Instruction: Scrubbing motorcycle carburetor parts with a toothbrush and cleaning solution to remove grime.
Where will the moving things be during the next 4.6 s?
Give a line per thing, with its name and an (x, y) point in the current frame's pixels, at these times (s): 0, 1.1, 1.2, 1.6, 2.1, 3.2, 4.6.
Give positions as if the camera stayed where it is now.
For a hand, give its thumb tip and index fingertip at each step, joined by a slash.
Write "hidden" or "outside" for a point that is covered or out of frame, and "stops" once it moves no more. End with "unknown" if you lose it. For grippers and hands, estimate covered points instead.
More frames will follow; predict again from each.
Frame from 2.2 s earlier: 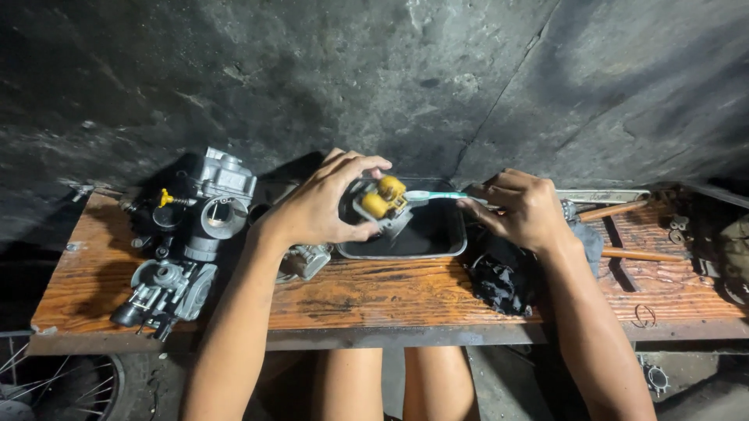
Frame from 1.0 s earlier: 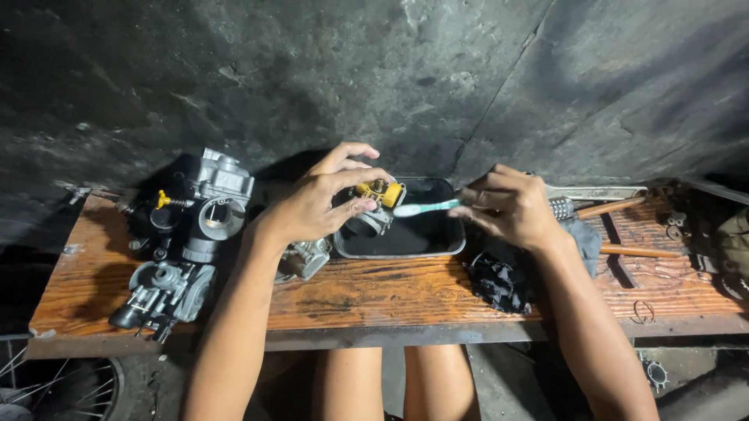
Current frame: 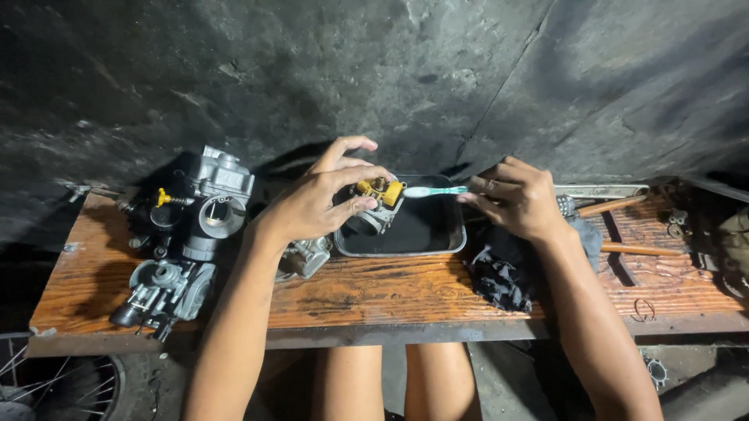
left hand: (377, 204)/(389, 174) (374, 209)/(391, 181) (375, 211)/(394, 183) (377, 207)/(397, 179) (374, 211)/(390, 185) (378, 230)/(387, 178) (383, 217)/(392, 178)
right hand: (463, 194)/(469, 187) (467, 187)/(471, 176) (465, 187)/(471, 176) (467, 183)/(474, 172) (461, 188)/(472, 176) (459, 197)/(467, 190) (456, 200)/(465, 194)

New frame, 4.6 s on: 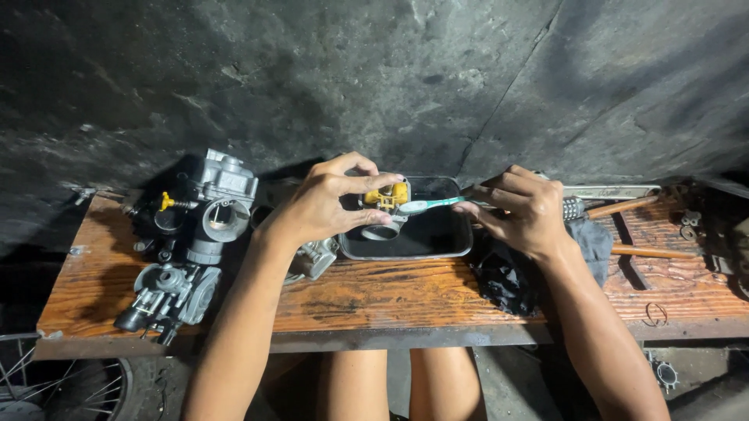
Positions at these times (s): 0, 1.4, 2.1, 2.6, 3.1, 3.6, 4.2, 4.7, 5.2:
green and white toothbrush: (440, 203) (440, 201) (436, 207) (436, 199) (434, 203) (453, 187) (447, 189) (451, 185) (448, 191)
left hand: (388, 220)/(396, 180) (388, 219)/(397, 180) (384, 218)/(391, 174) (385, 220)/(392, 176) (384, 219)/(389, 175) (383, 212)/(393, 172) (370, 196)/(392, 166) (370, 200)/(391, 176) (369, 202)/(390, 179)
right hand: (462, 202)/(471, 197) (466, 200)/(472, 194) (461, 210)/(469, 202) (460, 196)/(469, 191) (455, 203)/(469, 197) (470, 187)/(489, 189) (466, 192)/(475, 189) (468, 188)/(483, 187) (469, 196)/(480, 193)

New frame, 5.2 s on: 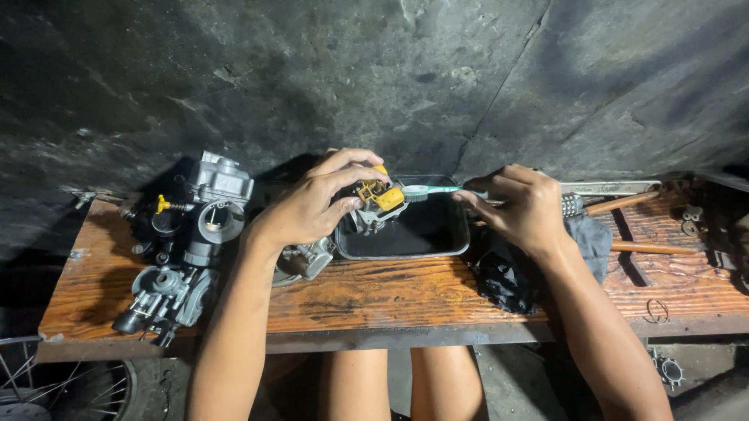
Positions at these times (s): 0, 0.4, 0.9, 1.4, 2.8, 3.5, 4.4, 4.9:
green and white toothbrush: (444, 189) (440, 189) (433, 199) (430, 213) (426, 210) (433, 195) (435, 196) (436, 200)
left hand: (363, 202)/(385, 179) (362, 192)/(387, 175) (371, 224)/(373, 173) (364, 227)/(363, 177) (381, 230)/(388, 157) (368, 234)/(379, 168) (369, 223)/(357, 163) (367, 227)/(367, 174)
right hand: (465, 194)/(476, 190) (457, 196)/(467, 189) (452, 205)/(465, 202) (448, 212)/(460, 205) (443, 210)/(452, 202) (457, 197)/(466, 191) (454, 201)/(462, 197) (452, 204)/(479, 208)

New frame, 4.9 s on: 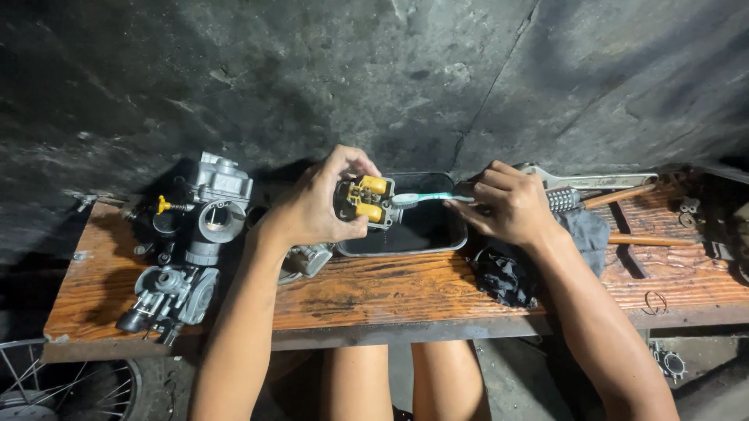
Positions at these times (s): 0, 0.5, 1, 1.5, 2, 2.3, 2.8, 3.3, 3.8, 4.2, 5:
green and white toothbrush: (433, 196) (439, 187) (441, 188) (439, 190) (439, 189) (433, 187) (431, 187) (431, 176) (433, 177) (434, 185) (434, 202)
left hand: (365, 224)/(363, 172) (369, 240)/(382, 178) (370, 239)/(381, 180) (370, 235)/(386, 173) (369, 237)/(387, 172) (369, 236)/(385, 172) (371, 232)/(384, 167) (370, 235)/(385, 170) (371, 232)/(382, 172) (373, 231)/(386, 162) (373, 233)/(382, 173)
right hand: (449, 200)/(476, 203) (457, 191)/(485, 198) (458, 191)/(476, 195) (457, 196)/(490, 203) (459, 194)/(478, 195) (453, 196)/(480, 202) (449, 194)/(474, 198) (448, 190)/(460, 195) (449, 190)/(460, 185) (459, 194)/(466, 187) (459, 208)/(457, 195)

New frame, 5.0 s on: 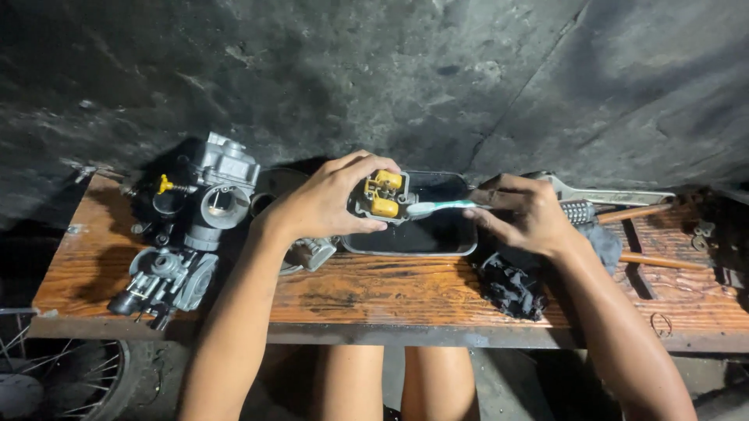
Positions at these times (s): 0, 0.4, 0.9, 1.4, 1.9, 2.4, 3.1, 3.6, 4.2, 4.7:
green and white toothbrush: (446, 205) (445, 209) (453, 194) (450, 204) (454, 195) (451, 202) (451, 199) stops
left hand: (382, 232)/(397, 170) (382, 232)/(399, 166) (383, 230)/(400, 162) (385, 231)/(400, 166) (384, 232)/(397, 170) (381, 236)/(397, 177) (381, 239)/(395, 165) (359, 232)/(396, 178) (373, 238)/(397, 168) (377, 238)/(387, 178)
right hand: (471, 213)/(470, 199) (467, 215)/(466, 203) (480, 201)/(484, 194) (472, 208)/(476, 200) (478, 202)/(483, 193) (476, 208)/(477, 199) (477, 207)/(478, 198) (482, 200)/(485, 189) (478, 206)/(480, 197) (480, 204)/(484, 196)

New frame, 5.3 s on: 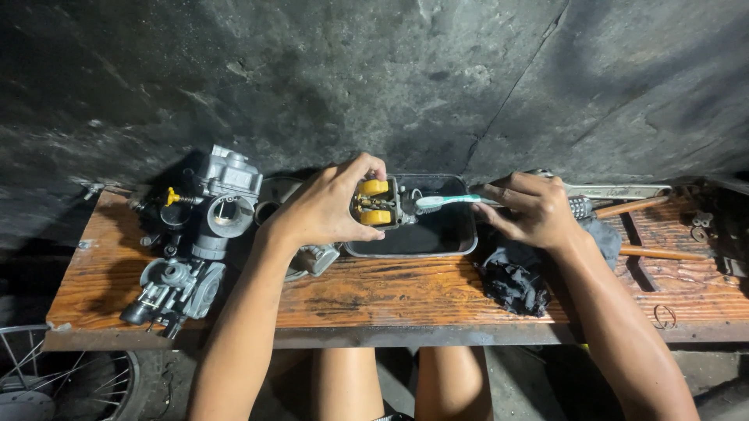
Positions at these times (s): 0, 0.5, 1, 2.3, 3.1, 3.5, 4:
green and white toothbrush: (455, 199) (451, 198) (450, 194) (440, 198) (447, 183) (441, 190) (455, 176)
left hand: (375, 242)/(379, 184) (380, 237)/(382, 176) (380, 230)/(382, 169) (384, 234)/(396, 172) (379, 238)/(385, 174) (376, 237)/(379, 169) (376, 244)/(388, 179)
right hand: (479, 204)/(482, 196) (472, 202)/(474, 194) (473, 201)/(475, 192) (463, 207)/(465, 196) (468, 194)/(471, 185) (460, 199)/(460, 189) (475, 190)/(480, 179)

